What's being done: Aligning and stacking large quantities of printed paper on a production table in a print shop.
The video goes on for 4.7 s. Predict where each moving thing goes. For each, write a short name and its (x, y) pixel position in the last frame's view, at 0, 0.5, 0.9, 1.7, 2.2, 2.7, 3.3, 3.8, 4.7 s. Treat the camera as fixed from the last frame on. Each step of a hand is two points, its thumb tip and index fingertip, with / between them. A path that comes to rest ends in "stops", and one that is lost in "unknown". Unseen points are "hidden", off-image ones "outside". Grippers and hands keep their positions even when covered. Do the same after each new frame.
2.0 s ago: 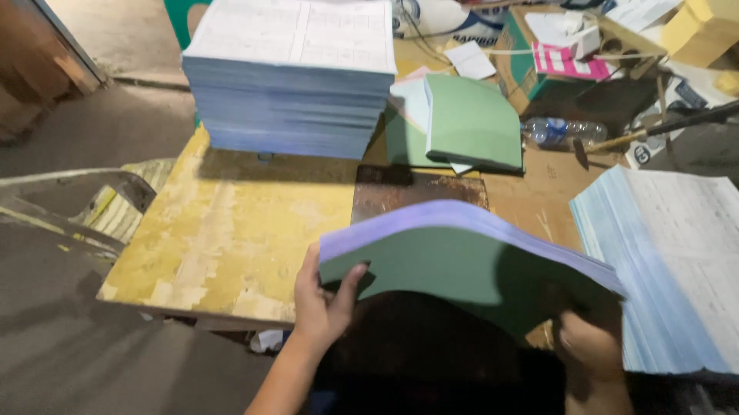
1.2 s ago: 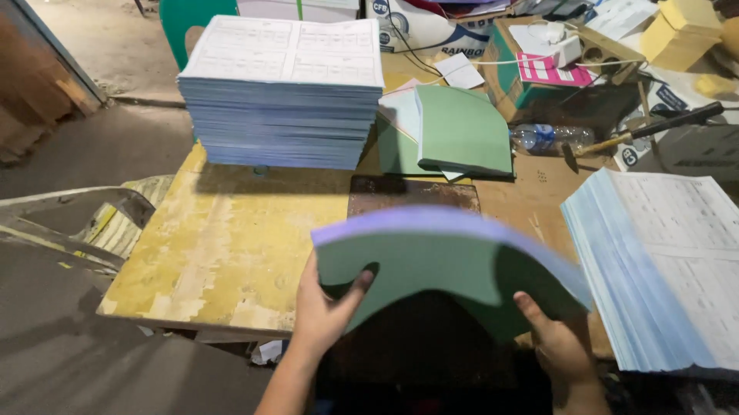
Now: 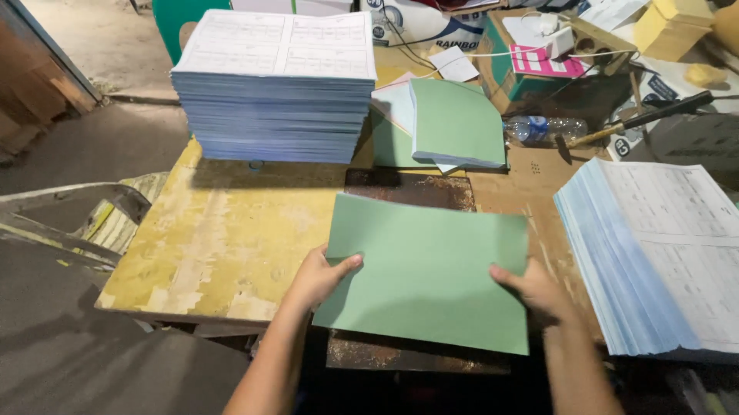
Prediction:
bundle of printed paper: (427, 274) (418, 278) (419, 278) (423, 280) (418, 279) (419, 278) (434, 282) (450, 261) (518, 292)
green cover sheet: (427, 274) (418, 278) (419, 278) (423, 280) (424, 282) (419, 278) (433, 288) (452, 272) (516, 300)
left hand: (365, 260)/(353, 251) (455, 310)/(460, 278) (496, 358)/(484, 320) (494, 351)/(490, 326) (468, 297)/(464, 300) (477, 296)/(473, 306) (338, 247)/(300, 223) (354, 270)/(347, 239) (421, 235)/(425, 205)
right hand: (477, 272)/(491, 251) (471, 270)/(477, 261) (477, 266)/(476, 260) (510, 259)/(493, 261) (514, 253)/(488, 257) (522, 249)/(487, 256) (518, 309)/(531, 279) (526, 298)/(542, 271) (602, 389)/(615, 365)

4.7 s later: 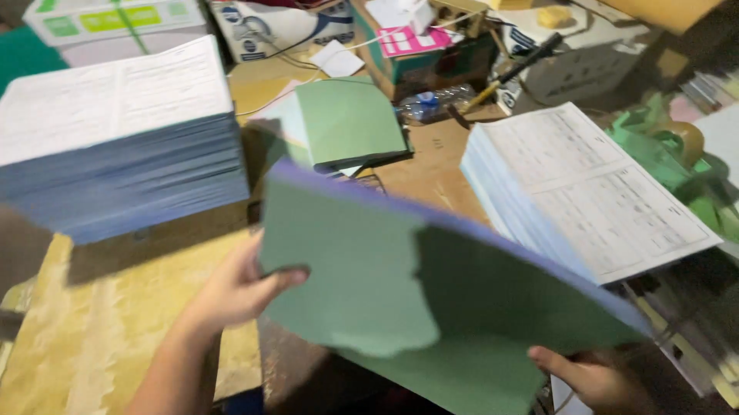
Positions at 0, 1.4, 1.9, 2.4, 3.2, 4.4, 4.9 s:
bundle of printed paper: (433, 288) (599, 177) (600, 179) (607, 184) (605, 186) (611, 176) (589, 173)
green cover sheet: (433, 297) (604, 176) (604, 177) (612, 183) (608, 185) (614, 174) (603, 170)
left hand: (306, 276)/(309, 236) (518, 114)/(504, 115) (511, 111)/(506, 117) (501, 95)/(505, 99) (526, 123)/(509, 111) (597, 64)/(557, 89) (598, 105)/(579, 75)
right hand: (537, 349)/(546, 319) (690, 243)/(685, 252) unknown

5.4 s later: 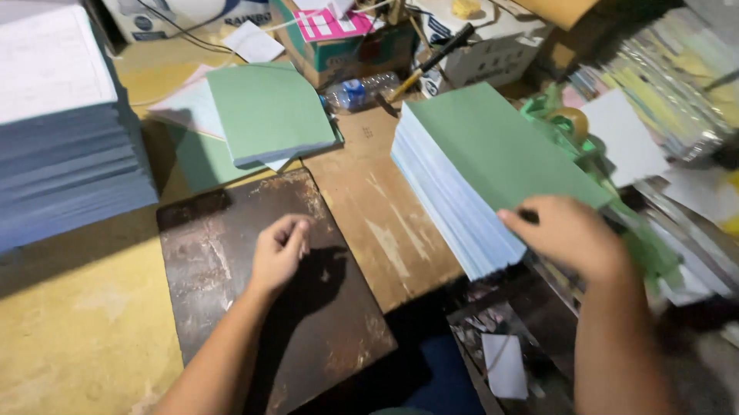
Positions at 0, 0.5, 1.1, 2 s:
green cover sheet: (499, 150) (499, 150) (511, 158) (335, 158)
left hand: (305, 225)/(313, 234) (322, 230)/(328, 243) (322, 235)/(329, 235) (322, 244)/(329, 242)
right hand: (500, 217)/(521, 213) (512, 239)/(516, 219) (533, 239)/(524, 228) (422, 236)/(403, 222)

